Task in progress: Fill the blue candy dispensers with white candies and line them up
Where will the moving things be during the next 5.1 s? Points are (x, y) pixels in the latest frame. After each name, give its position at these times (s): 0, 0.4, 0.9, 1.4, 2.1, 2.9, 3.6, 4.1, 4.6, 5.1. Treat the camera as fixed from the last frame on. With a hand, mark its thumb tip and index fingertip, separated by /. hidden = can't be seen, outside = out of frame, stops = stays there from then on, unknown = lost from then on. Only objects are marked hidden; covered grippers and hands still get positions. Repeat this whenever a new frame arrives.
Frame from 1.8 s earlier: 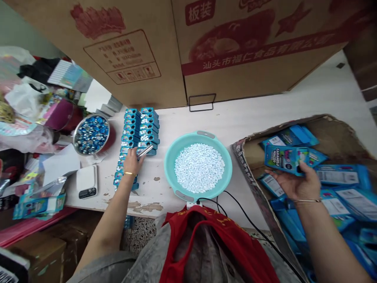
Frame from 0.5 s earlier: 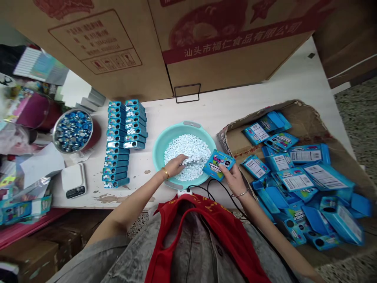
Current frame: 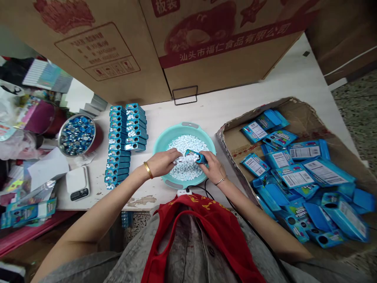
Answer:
metal scoop: (185, 159) (184, 156) (184, 153) (187, 165) (183, 141) (192, 166) (187, 156) (185, 150) (190, 165) (192, 155)
blue candy dispenser: (196, 157) (195, 159) (200, 152) (203, 148) (197, 153) (207, 145) (195, 157) (200, 149) (203, 147) (195, 155)
left hand: (174, 163)/(181, 159) (184, 161)/(185, 163) (176, 160)/(183, 158) (178, 169)/(182, 164) (174, 147)/(178, 145) (185, 172)/(188, 166) (185, 160)/(186, 161) (177, 156)/(181, 154) (182, 171)/(183, 165) (181, 160)/(185, 158)
right hand: (199, 162)/(198, 154) (199, 164)/(195, 155) (201, 158)/(203, 149) (203, 155)/(206, 147) (201, 159)/(199, 150) (204, 152)/(210, 143) (198, 162)/(195, 153) (202, 155)/(203, 147) (203, 153)/(207, 144) (199, 162)/(195, 152)

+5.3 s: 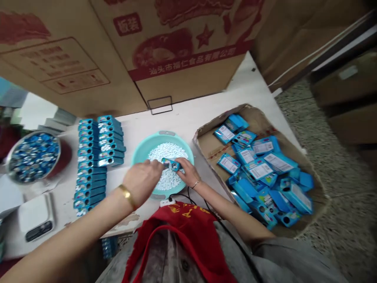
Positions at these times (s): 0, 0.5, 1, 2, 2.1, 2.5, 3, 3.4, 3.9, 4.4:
metal scoop: (166, 165) (154, 159) (113, 167) (171, 163) (170, 167) (175, 171) (167, 172) (166, 162) (165, 164) (165, 166)
blue candy dispenser: (171, 164) (158, 163) (118, 172) (116, 167) stops
blue candy dispenser: (229, 164) (225, 157) (223, 151) (201, 172) (201, 171) (200, 172) (177, 168) (180, 167) (182, 156) (176, 160)
left hand: (156, 170)/(159, 173) (151, 171)/(153, 163) (113, 173)/(112, 171) (165, 167)/(171, 163) (166, 173)/(173, 169) (169, 178)/(172, 171) (156, 179)/(162, 173) (153, 166)/(159, 163) (169, 175)/(174, 172) (156, 175)/(161, 168)
right hand: (179, 169)/(175, 160) (214, 152)/(216, 142) (218, 148)/(225, 143) (196, 172)/(201, 158) (198, 170)/(199, 157) (198, 172)/(200, 163) (181, 175)/(175, 163) (182, 173)/(177, 161) (183, 162)/(183, 153) (180, 165)/(176, 156)

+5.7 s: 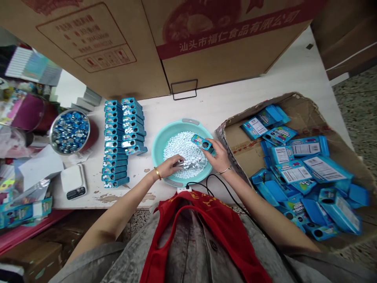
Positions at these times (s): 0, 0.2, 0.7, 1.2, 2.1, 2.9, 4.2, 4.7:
metal scoop: (190, 164) (184, 156) (187, 145) hidden hidden (190, 164) (191, 161) (129, 167)
blue candy dispenser: (202, 143) (196, 147) (198, 152) (202, 143) (196, 154) (201, 143) (189, 164) (130, 172)
blue candy dispenser: (295, 172) (295, 172) (295, 172) (295, 172) (295, 172) (295, 172) (295, 172) (280, 161)
left hand: (183, 169)/(185, 163) (176, 162)/(180, 157) (177, 149)/(179, 149) (182, 164)/(188, 163) (184, 156)/(190, 152) (184, 169)/(192, 167) (181, 166)/(181, 161) (128, 176)/(127, 170)
right hand: (204, 150)/(204, 140) (201, 154)/(198, 144) (199, 157)/(196, 147) (203, 149)/(204, 140) (197, 158)/(192, 148) (201, 148)/(202, 139) (202, 164)/(203, 150) (275, 172)/(279, 157)

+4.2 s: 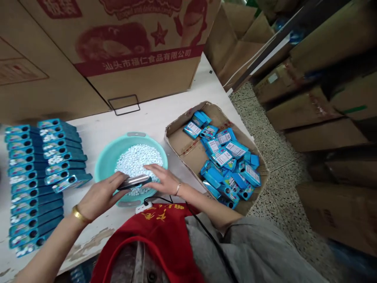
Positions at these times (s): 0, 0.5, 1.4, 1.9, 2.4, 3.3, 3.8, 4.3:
metal scoop: (135, 181) (55, 218) (88, 191) (89, 179) (114, 169) (130, 172) (139, 174) (130, 175)
blue candy dispenser: (134, 185) (59, 224) (64, 201) stops
blue candy dispenser: (222, 158) (213, 156) (162, 176) (157, 176) (157, 179) (157, 175) (160, 167) (141, 169)
left hand: (124, 191)/(125, 185) (54, 232)/(52, 224) (104, 197)/(96, 198) (101, 185)/(93, 184) (106, 180)/(109, 172) (129, 176)/(134, 167) (133, 183)/(137, 174) (117, 184)/(124, 176)
right hand: (146, 181)/(144, 166) (213, 166)/(212, 154) (162, 171)/(164, 166) (159, 168)/(157, 170) (157, 171)/(159, 170) (159, 168)/(160, 166) (160, 168)/(162, 162) (147, 174)/(143, 166)

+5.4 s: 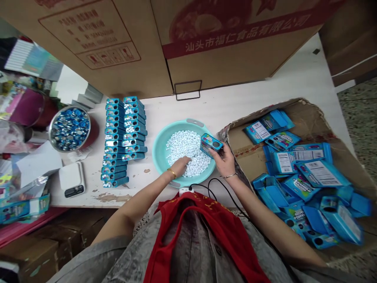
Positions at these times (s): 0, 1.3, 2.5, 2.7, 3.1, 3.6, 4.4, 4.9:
metal scoop: hidden (184, 144) (180, 139) (179, 139) (183, 146) (188, 155) (196, 157) (162, 163)
blue candy dispenser: (211, 145) (204, 146) (199, 156) (199, 152) (206, 145) (200, 150) (194, 163) (162, 169)
blue candy dispenser: (322, 174) (322, 174) (322, 174) (322, 174) (322, 174) (322, 174) (322, 174) (322, 165)
left hand: (185, 166)/(191, 162) (176, 149)/(180, 147) (187, 156)/(188, 153) (171, 146)/(176, 143) (186, 165)/(192, 162) (177, 162)/(184, 155) (190, 167)/(191, 156) unknown
right hand: (211, 151)/(214, 143) (207, 153)/(208, 144) (201, 161)/(198, 151) (204, 159)/(203, 149) (206, 152)/(209, 144) (204, 157)/(202, 148) (194, 168)/(194, 157) (308, 160)/(335, 158)

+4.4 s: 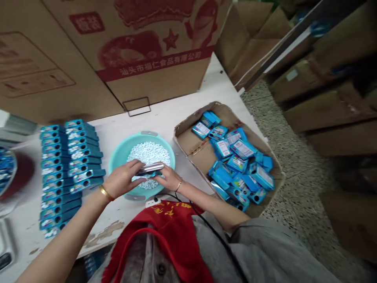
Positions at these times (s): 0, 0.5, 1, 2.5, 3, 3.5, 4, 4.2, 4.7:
metal scoop: (151, 167) (121, 184) (95, 199) (160, 179) (144, 173) (144, 160) (144, 153) (156, 165) (155, 174)
blue candy dispenser: (150, 174) (122, 190) (96, 205) (91, 194) stops
blue candy dispenser: (243, 149) (243, 147) (198, 152) (181, 178) (169, 168) (162, 172) (165, 162) (169, 156) (171, 156)
right hand: (152, 178)/(149, 168) (236, 146)/(249, 141) (195, 158)/(203, 145) (182, 185)/(181, 186) (172, 173)/(174, 164) (164, 175)/(162, 168) (168, 169)/(168, 161) (169, 165)/(171, 158) (172, 164)/(176, 154)

